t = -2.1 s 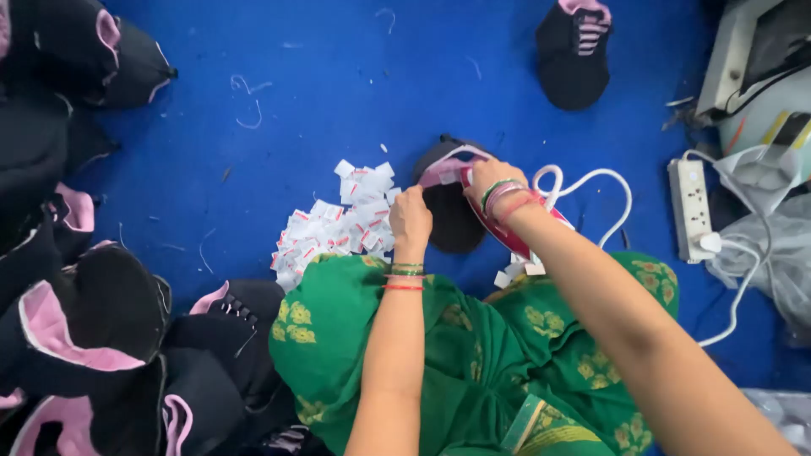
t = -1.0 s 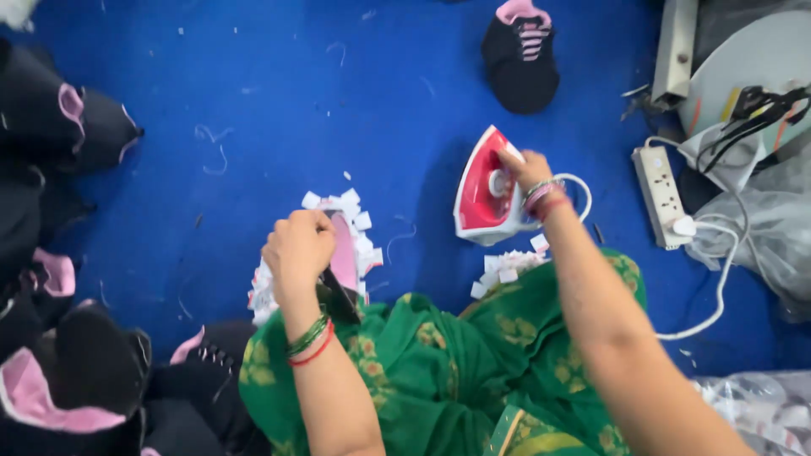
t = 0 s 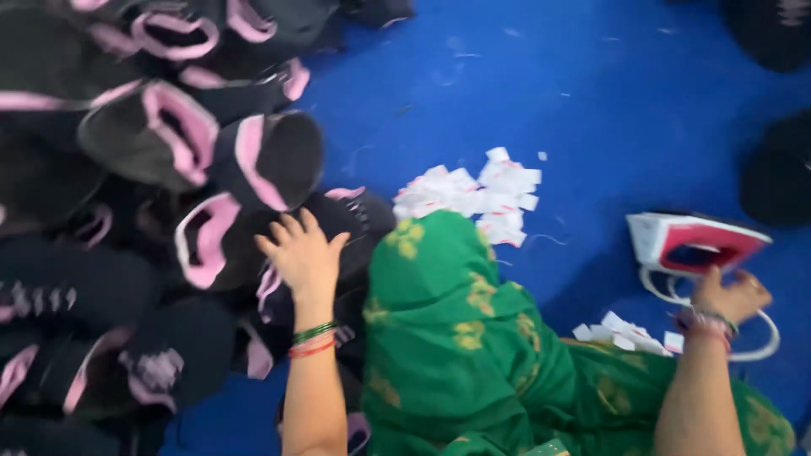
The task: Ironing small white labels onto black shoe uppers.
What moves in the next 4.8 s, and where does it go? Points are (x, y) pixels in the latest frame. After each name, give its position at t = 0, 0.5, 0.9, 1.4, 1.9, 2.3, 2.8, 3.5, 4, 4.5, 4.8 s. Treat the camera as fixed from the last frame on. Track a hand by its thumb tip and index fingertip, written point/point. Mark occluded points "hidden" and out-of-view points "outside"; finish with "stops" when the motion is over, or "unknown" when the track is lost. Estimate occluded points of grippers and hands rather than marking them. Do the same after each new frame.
red and white electric iron: (691, 244) (688, 261) stops
black shoe upper with pink lining: (289, 289) (312, 199) (552, 286) (595, 249) (557, 275) (554, 263) (550, 250) (555, 247) (551, 247) stops
small white label: hidden hidden hidden hidden hidden (492, 178) (495, 171) (558, 233) (567, 227) (559, 237) (559, 238)
left hand: (341, 228)/(301, 200) (277, 204)/(287, 168) (614, 233)/(634, 216) (551, 268)/(586, 206) (486, 155)/(502, 145) (488, 176)/(493, 178) (502, 172)/(501, 171) (553, 220)/(558, 222) (560, 215)/(564, 215) (553, 228)/(558, 228) (552, 232)/(559, 230)
right hand: (713, 271)/(733, 273) (620, 294)/(626, 283) (593, 300)/(579, 276) (612, 299)/(604, 271) (571, 293)/(585, 291) (573, 291)/(609, 272) (592, 279)/(618, 261) (542, 264)/(552, 239) (543, 263)/(547, 238) (545, 271)/(548, 247) (553, 270)/(571, 240)

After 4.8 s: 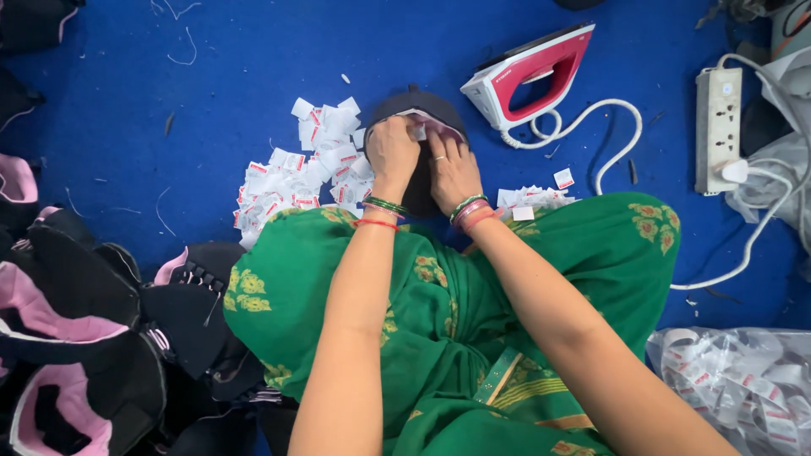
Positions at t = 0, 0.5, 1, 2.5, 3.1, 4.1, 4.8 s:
red and white electric iron: (530, 79) (530, 79) (530, 79) (534, 103) (486, 150) (468, 164) (465, 162)
black shoe upper with pink lining: (416, 146) (419, 147) (418, 145) (426, 141) (433, 144) stops
left hand: (410, 131)/(414, 123) (406, 166)/(408, 138) (410, 164)/(409, 133) (418, 160)/(416, 128) (425, 162)/(419, 132) (409, 159)/(407, 157) (413, 169)/(405, 128)
right hand: (435, 166)/(430, 128) (437, 172)/(423, 136) (432, 168)/(423, 131) (521, 49)/(536, 19) (439, 157)/(450, 118) (433, 154)/(444, 124) (436, 149)/(445, 118)

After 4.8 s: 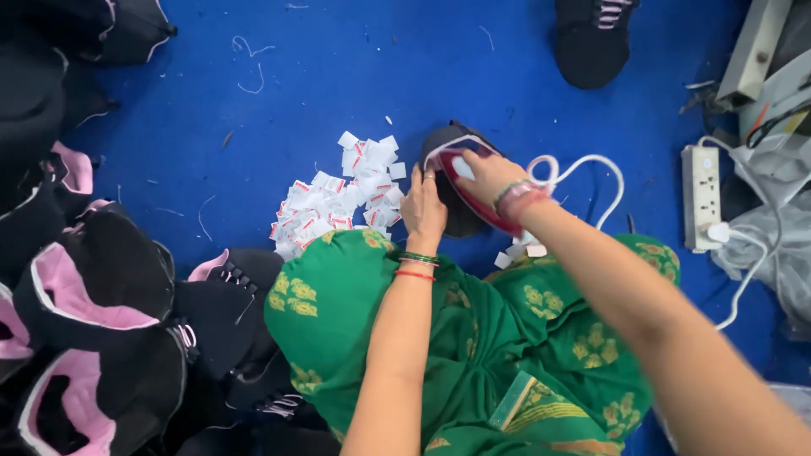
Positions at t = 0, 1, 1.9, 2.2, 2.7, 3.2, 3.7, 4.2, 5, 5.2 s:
red and white electric iron: (482, 190) (480, 183) (490, 189) (479, 174) (474, 190) (555, 169) (530, 129) (520, 129) (534, 135) (534, 135)
black shoe upper with pink lining: (452, 177) (450, 170) (452, 167) (450, 164) (442, 178) outside hidden hidden hidden hidden
black shoe upper with pink lining: (95, 272) (95, 272) (95, 272) (95, 272) (95, 272) (95, 272) (95, 272) (80, 307) (466, 175) (455, 190)
left hand: (431, 196)/(427, 160) (430, 190)/(433, 155) (427, 181)/(428, 159) (427, 180)/(430, 163) (417, 185)/(425, 163) outside (426, 195)/(427, 154) (172, 278)/(80, 284) (422, 178)/(429, 163) (439, 207)/(428, 170)
right hand: (458, 176)/(466, 152) (456, 156)/(468, 136) (463, 173)/(477, 152) (452, 143)/(463, 125) (453, 164)/(464, 140) (559, 135)/(560, 140) (577, 111)/(555, 121) (550, 131)/(550, 120) (487, 198)/(484, 175) (478, 206)/(480, 199)

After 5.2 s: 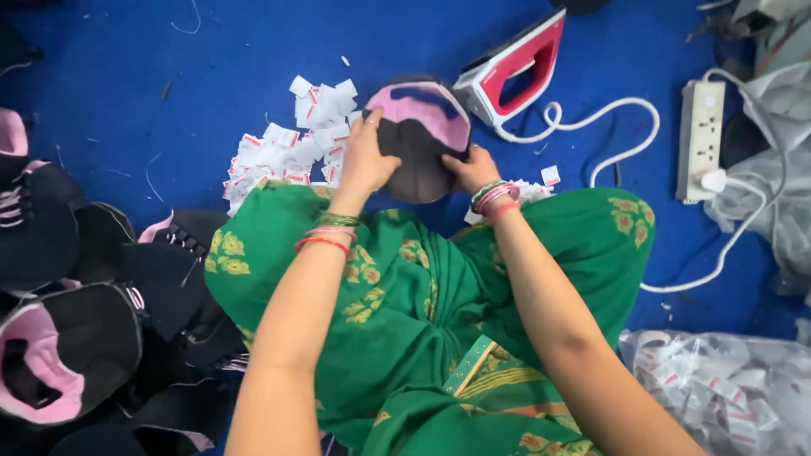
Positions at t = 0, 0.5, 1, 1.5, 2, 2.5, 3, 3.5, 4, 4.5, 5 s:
red and white electric iron: (513, 72) (513, 72) (513, 72) (513, 72) (513, 72) (513, 72) (513, 72) (513, 72) (513, 72) (519, 71) (522, 121)
small white label: (550, 175) (538, 166) (524, 156) (402, 155) (412, 126) (416, 128) (415, 126) (415, 128) (413, 120) (411, 120) (413, 111)
left hand: (396, 159)/(384, 117) (403, 145)/(396, 113) (422, 149)/(423, 142) (399, 150)/(399, 146) (403, 116)/(409, 113) (409, 120)/(412, 117) (401, 153)/(407, 124) (404, 154)/(408, 125) (405, 152)/(405, 120) (403, 153)/(403, 118) (408, 139)/(408, 109)
right hand: (445, 158)/(449, 150) (548, 175)/(566, 161) (535, 149)/(528, 142) (426, 165)/(426, 145) (422, 164)/(421, 135) (424, 163)/(426, 126) (425, 159)/(420, 125) (422, 154)/(419, 124) (438, 130)/(432, 106) (525, 78)/(553, 69) (487, 108)/(491, 75)

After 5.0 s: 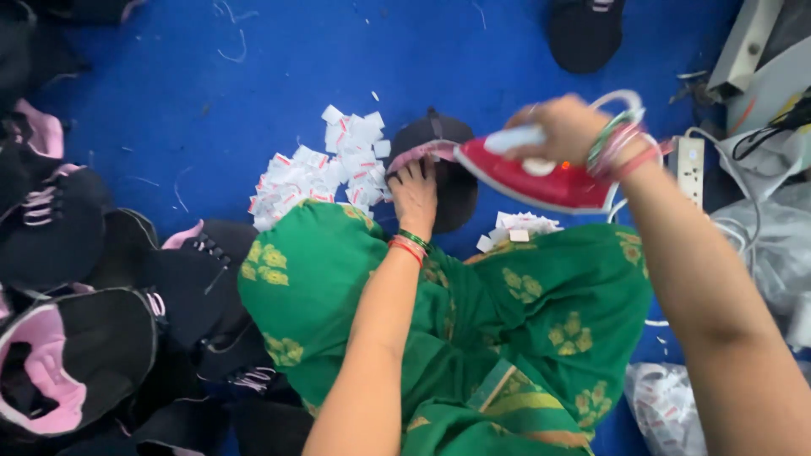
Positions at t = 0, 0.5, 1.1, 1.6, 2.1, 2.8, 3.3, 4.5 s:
red and white electric iron: (539, 168) (497, 174) (496, 173) (488, 177) (478, 179) (477, 179) (482, 174) (474, 173)
black shoe upper with pink lining: (433, 168) (439, 168) (443, 165) (452, 163) (449, 167) (446, 165) (444, 160) (447, 158)
right hand: (509, 156)/(511, 128) (454, 172)/(465, 141) (449, 167)/(462, 136) (461, 159)/(478, 129) (454, 169)/(466, 146) (455, 161)/(470, 138) (454, 164)/(455, 156) (451, 164)/(471, 131)

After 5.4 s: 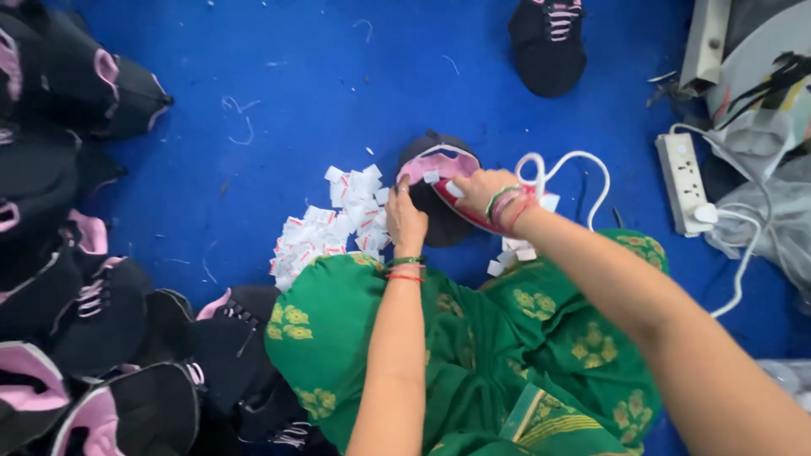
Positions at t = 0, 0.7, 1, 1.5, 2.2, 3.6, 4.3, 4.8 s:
red and white electric iron: (482, 205) (533, 178) (553, 138) (531, 140) (539, 108) stops
black shoe upper with pink lining: (437, 187) outside hidden hidden hidden hidden hidden hidden
black shoe upper with pink lining: (226, 357) (226, 357) (226, 357) (226, 357) (209, 354) (442, 181) (469, 169) (455, 206)
left hand: (414, 210)/(407, 173) outside (510, 161)/(522, 135) (166, 383)/(123, 407) (181, 363)/(174, 361) (391, 215)/(369, 185) (462, 226)/(431, 162) (359, 205)/(369, 196)
right hand: (459, 204)/(463, 186) (553, 154)/(542, 174) (582, 128)/(555, 135) (536, 145)/(542, 136) (574, 143)/(572, 137) (488, 196)/(474, 182) (507, 167)/(510, 148) (468, 218)/(478, 181)

